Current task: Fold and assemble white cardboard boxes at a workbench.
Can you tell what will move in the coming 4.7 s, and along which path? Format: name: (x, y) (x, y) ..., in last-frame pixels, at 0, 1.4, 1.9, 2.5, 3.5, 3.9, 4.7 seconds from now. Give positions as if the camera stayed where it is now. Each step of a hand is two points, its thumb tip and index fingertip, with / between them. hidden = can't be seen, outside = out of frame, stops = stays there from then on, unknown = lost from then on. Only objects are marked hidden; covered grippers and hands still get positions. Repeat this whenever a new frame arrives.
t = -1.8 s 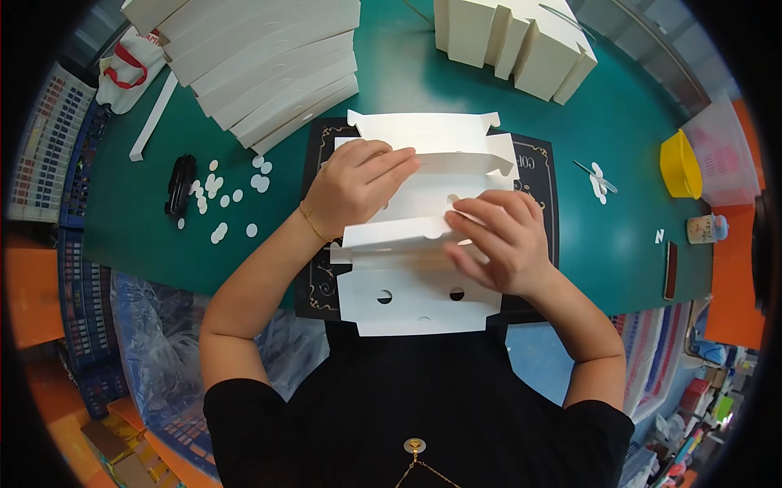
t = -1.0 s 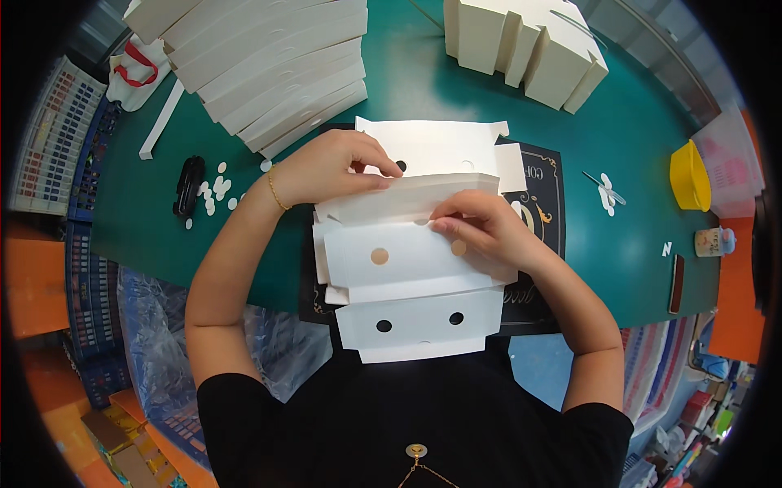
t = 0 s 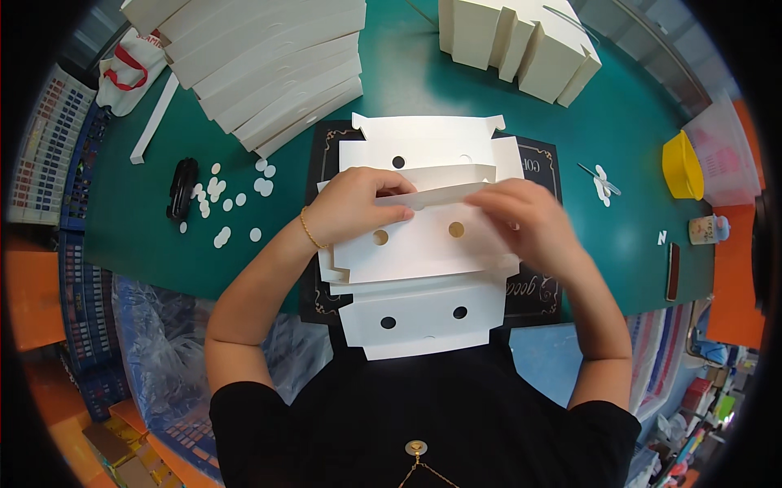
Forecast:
white die-cut cardboard box with round holes: (417, 234) (406, 245) (408, 240) (405, 252) (415, 255) (409, 245) (417, 261)
left hand: (407, 217)/(410, 200) (402, 217)/(407, 208) (403, 209)/(405, 205) (407, 210)/(398, 217) (403, 215)/(401, 215) (403, 211)/(398, 213) (376, 236)/(371, 233)
right hand: (495, 216)/(480, 201) (471, 249)/(446, 233) (472, 242)/(454, 227) (468, 246)/(452, 239) (463, 295)/(446, 274) (445, 266)/(440, 257) (490, 261)/(494, 212)

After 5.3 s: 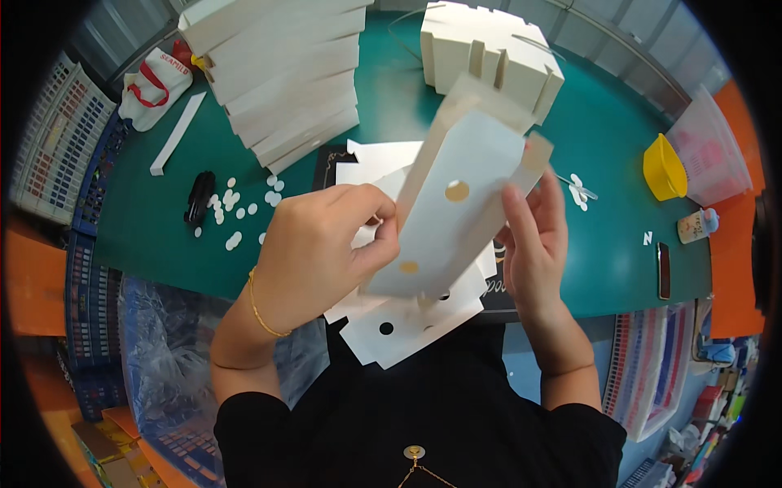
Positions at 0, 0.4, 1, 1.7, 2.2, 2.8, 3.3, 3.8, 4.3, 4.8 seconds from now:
white die-cut cardboard box with round holes: (451, 201) (445, 179) (437, 187) (429, 197) (425, 193) (421, 195) (421, 194) (419, 201) stops
left hand: (388, 231)/(384, 225) (392, 222)/(384, 194) (401, 227)/(388, 168) (391, 180)/(397, 140) (387, 173)/(390, 175) (431, 201)/(414, 174) (410, 200)/(409, 181) (412, 221)/(404, 200) (399, 204)/(398, 173) (395, 191)/(392, 182)
right hand: (503, 190)/(507, 148) (476, 188)/(485, 144) (471, 195)/(477, 152) (465, 171)/(452, 142) (469, 200)/(438, 165) (459, 201)/(456, 160) (447, 196)/(440, 169) (443, 196)/(435, 178) stops

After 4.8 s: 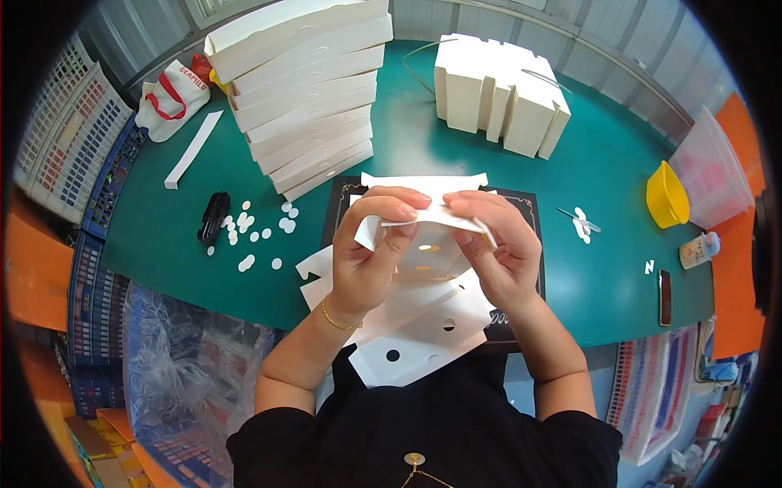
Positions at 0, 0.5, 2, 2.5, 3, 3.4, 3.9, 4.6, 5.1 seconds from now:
white die-cut cardboard box with round holes: (430, 239) (426, 235) (434, 235) (438, 236) (438, 237) (435, 239) (434, 241) (437, 236) (408, 222)
left hand: (410, 229)/(407, 221) (433, 254)/(411, 233) (438, 254)/(427, 213) (449, 255)/(434, 213) (413, 239)/(410, 223) (408, 258)/(403, 248) (410, 268)/(415, 253) (396, 263)/(333, 157) (348, 232)/(306, 192)
right hand: (451, 237)/(450, 219) (470, 235)/(461, 219) (465, 262)/(458, 239) (462, 258)/(462, 237) (458, 250)/(451, 228) (449, 244)/(440, 222) (446, 245)/(434, 222) (460, 236)/(467, 199) (494, 241)/(505, 228)

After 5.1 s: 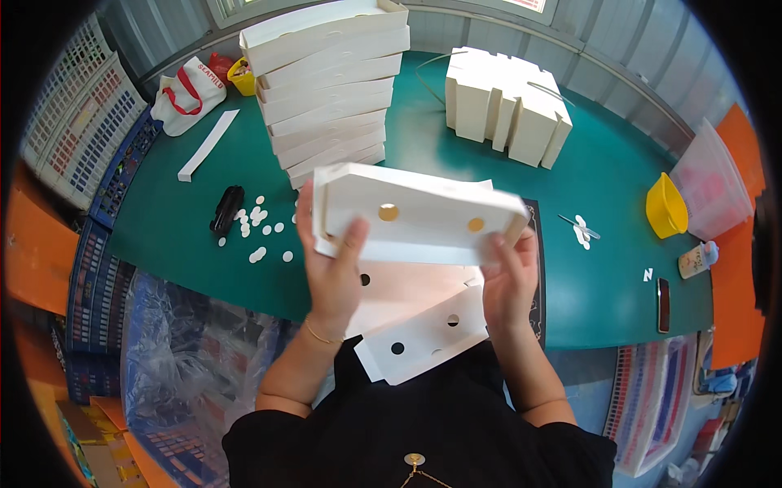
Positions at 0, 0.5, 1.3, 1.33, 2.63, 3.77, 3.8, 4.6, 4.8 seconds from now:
white die-cut cardboard box with round holes: (419, 217) (441, 244) (450, 247) (451, 246) (455, 255) stops
left hand: (363, 223)/(323, 186) (437, 232)/(411, 165) (408, 244)/(425, 199) (407, 242)/(424, 197) (443, 253)/(444, 245) (454, 272)/(455, 263) (453, 272)/(455, 264) (444, 268)/(442, 248) (439, 271)/(433, 250)
right hand: (498, 238)/(509, 227) (459, 236)/(463, 180) (492, 235)/(469, 230) (493, 238)/(468, 229) (476, 246)/(470, 232) (467, 261)/(462, 243) (467, 261)/(462, 244) (470, 261)/(468, 247) (470, 264)/(470, 249)

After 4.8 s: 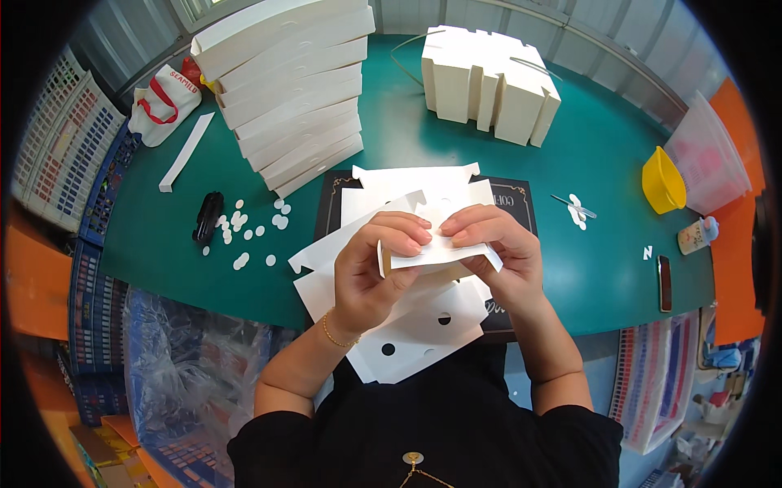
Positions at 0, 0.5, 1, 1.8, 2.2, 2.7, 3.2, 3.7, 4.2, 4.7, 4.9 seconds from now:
white die-cut cardboard box with round holes: (434, 256) (430, 252) (433, 249) (436, 245) (436, 247) (439, 246) (436, 241) (432, 242) (423, 246) (417, 249) (415, 249)
left hand: (421, 270)/(412, 250) (419, 259)/(404, 252) (442, 265)/(411, 250) (438, 259)/(423, 233) (443, 260)/(423, 229) (440, 251)/(429, 221) (408, 257)/(395, 222) (405, 247)/(410, 235) (402, 271)/(405, 259) (399, 282)/(398, 266) (398, 283)/(397, 267)
right hand: (454, 261)/(453, 245) (451, 263)/(453, 252) (469, 251)/(469, 237) (477, 271)/(468, 248) (469, 270)/(462, 247) (467, 253)/(461, 194) (446, 259)/(447, 232) (437, 257)/(437, 229) (440, 264)/(435, 238) (435, 271)/(427, 243) (432, 270)/(425, 243)

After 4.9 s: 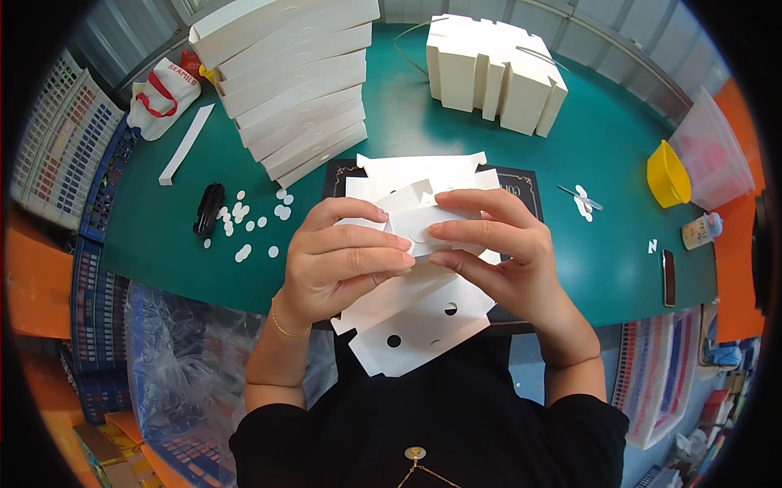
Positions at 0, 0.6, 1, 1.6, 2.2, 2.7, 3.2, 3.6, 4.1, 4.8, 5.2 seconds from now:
white die-cut cardboard box with round holes: (424, 239) (424, 235) (441, 242) (441, 233) (430, 192) (428, 216) outside outside hidden hidden hidden
white die-cut cardboard box with round holes: (403, 288) (403, 288) (403, 288) (403, 288) (403, 288) (403, 288) (403, 288) (403, 288) (403, 288) (400, 271) (411, 270)
left hand: (406, 275)/(405, 258) (420, 264)/(426, 236) (414, 262)/(425, 207) (433, 259)/(440, 188) (414, 240)/(364, 164) (408, 260)/(359, 157) outside (242, 16)/outside (223, 21)/(208, 8) (255, 113)/(215, 66) (429, 199)/(425, 184)
right hand: (440, 262)/(434, 233) (437, 259)/(434, 229) (453, 262)/(452, 211) (461, 239)/(455, 221) (508, 168)/(501, 164) (500, 174)/(481, 150) (526, 162)/(492, 150) (502, 171)/(480, 161) (476, 191)/(466, 176) (447, 213)/(446, 187) (467, 194)/(461, 176)

